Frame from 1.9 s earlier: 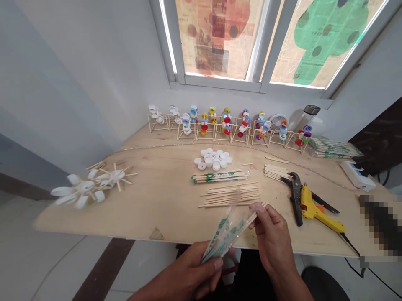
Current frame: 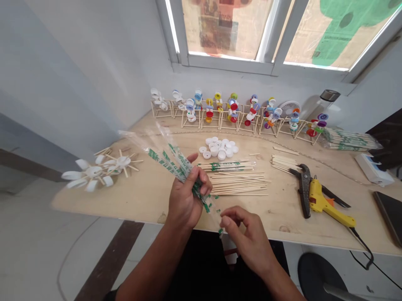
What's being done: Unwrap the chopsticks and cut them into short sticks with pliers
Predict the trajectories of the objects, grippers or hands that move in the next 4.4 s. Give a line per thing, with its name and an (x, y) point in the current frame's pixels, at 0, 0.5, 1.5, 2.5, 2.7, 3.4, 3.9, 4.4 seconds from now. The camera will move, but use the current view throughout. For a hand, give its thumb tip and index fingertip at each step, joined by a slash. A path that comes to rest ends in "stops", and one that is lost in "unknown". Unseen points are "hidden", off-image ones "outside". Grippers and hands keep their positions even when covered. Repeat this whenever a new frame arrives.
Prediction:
bunch of clear green-printed plastic wrappers: (179, 170) (187, 170) (193, 173) (227, 228) (227, 240) (219, 249) (203, 234) (214, 215)
left hand: (201, 168)/(197, 154) (211, 178)/(207, 163) (208, 174)/(210, 164) (234, 249)/(237, 261) (225, 266)/(231, 284) (221, 277)/(230, 268) (201, 254)/(212, 205) (218, 222)/(221, 224)
right hand: (222, 218)/(218, 219) (213, 222)/(212, 224) (217, 216)/(221, 212) (228, 217)/(223, 205) (230, 215)/(229, 219) (233, 245)/(231, 242) (219, 238)/(217, 242) (211, 215)/(211, 218)

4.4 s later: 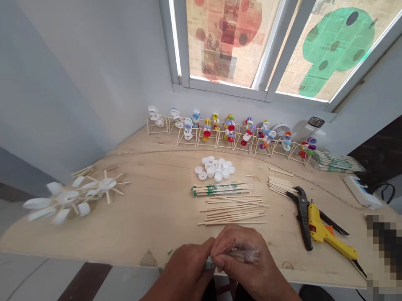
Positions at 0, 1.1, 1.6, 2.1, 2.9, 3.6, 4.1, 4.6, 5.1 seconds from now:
bunch of clear green-printed plastic wrappers: (217, 258) (204, 180) (203, 197) (203, 215) (203, 253) (204, 238) (201, 239) (209, 195) (202, 193)
pair of bamboo chopsticks: hidden hidden (229, 200) (227, 202) (243, 243) (246, 252) (300, 220) (240, 205) hidden
pair of bamboo chopsticks: hidden hidden hidden hidden (232, 200) (232, 200) (232, 200) (231, 190) (228, 189)
left hand: (219, 265)/(223, 267) (200, 184)/(201, 186) (208, 204)/(201, 211) unknown
right hand: (215, 262)/(215, 265) (247, 221)/(243, 216) (253, 201)/(250, 192) (257, 201)/(253, 194) (251, 234)/(237, 229) (283, 219)/(270, 220) (323, 213)/(312, 213) (264, 201)/(256, 200) (262, 204)/(258, 199)

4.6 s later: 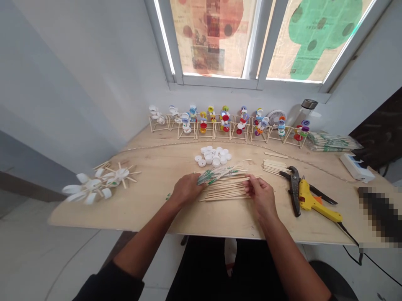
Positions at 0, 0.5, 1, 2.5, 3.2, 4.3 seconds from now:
bunch of clear green-printed plastic wrappers: (206, 177) (199, 174) (205, 218) (199, 219) (186, 175) (201, 171)
pair of bamboo chopsticks: (225, 171) (221, 169) (231, 203) (237, 212) (245, 187) hidden
left hand: (206, 184)/(201, 186) (200, 182)/(196, 187) (216, 222)/(215, 234) (199, 220)/(200, 230) (187, 178)/(187, 182) (199, 176)/(198, 177)
right hand: (250, 175)/(246, 177) (250, 178)/(248, 176) (247, 180)/(240, 186) (262, 188)/(254, 194) (269, 180)/(263, 182) (251, 180)/(254, 170)

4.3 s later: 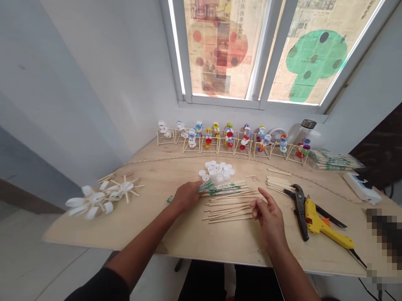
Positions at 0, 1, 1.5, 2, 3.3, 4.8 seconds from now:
bunch of clear green-printed plastic wrappers: (206, 187) (203, 208) (201, 229) (199, 255) (207, 189) (205, 253)
pair of bamboo chopsticks: (225, 187) (235, 199) (240, 222) (255, 228) (238, 193) hidden
pair of bamboo chopsticks: hidden hidden hidden hidden (224, 186) (241, 232)
left hand: (203, 192)/(202, 194) (211, 214)/(202, 223) unknown
right hand: (257, 199)/(259, 188) (251, 188)/(246, 189) (230, 223)/(228, 239) (284, 203)/(277, 209) (256, 189)/(253, 187) (257, 208)/(250, 212)

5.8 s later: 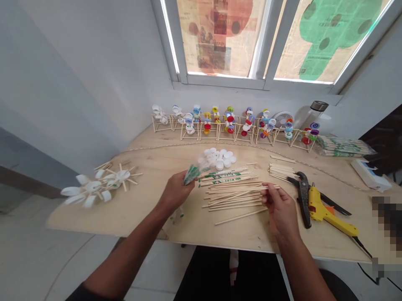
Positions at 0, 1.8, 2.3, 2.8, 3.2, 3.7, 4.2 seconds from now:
bunch of clear green-printed plastic wrappers: (192, 174) hidden hidden (148, 229) (175, 202) (208, 175) (206, 174)
pair of bamboo chopsticks: hidden (227, 212) (235, 223) (245, 211) (267, 191) (237, 181) hidden
right hand: (269, 185)/(265, 185) (242, 192)/(236, 199) (259, 196)/(250, 198) (273, 191)/(267, 194) (289, 184)/(285, 186) (259, 176)/(255, 176) (260, 182)/(259, 192)

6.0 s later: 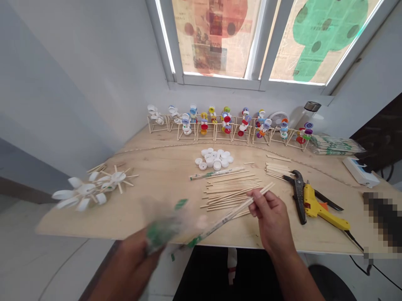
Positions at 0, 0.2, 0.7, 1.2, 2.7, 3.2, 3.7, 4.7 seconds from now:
bunch of clear green-printed plastic wrappers: (163, 230) (216, 238) (206, 195) (201, 173) hidden hidden hidden (203, 170)
pair of bamboo chopsticks: (232, 215) (236, 213) (246, 180) (233, 187) hidden hidden hidden hidden
pair of bamboo chopsticks: (220, 174) (220, 174) (220, 174) (220, 172) (236, 214) (241, 217) (235, 219) (237, 177)
left hand: (171, 235)/(178, 235) (210, 240)/(222, 236) unknown
right hand: (254, 192)/(249, 194) (243, 201)/(237, 202) (265, 176)/(263, 177) (252, 179)/(248, 183) (248, 191)/(241, 200) (250, 198)/(241, 203) (260, 193)/(254, 197) (253, 175)/(251, 176)

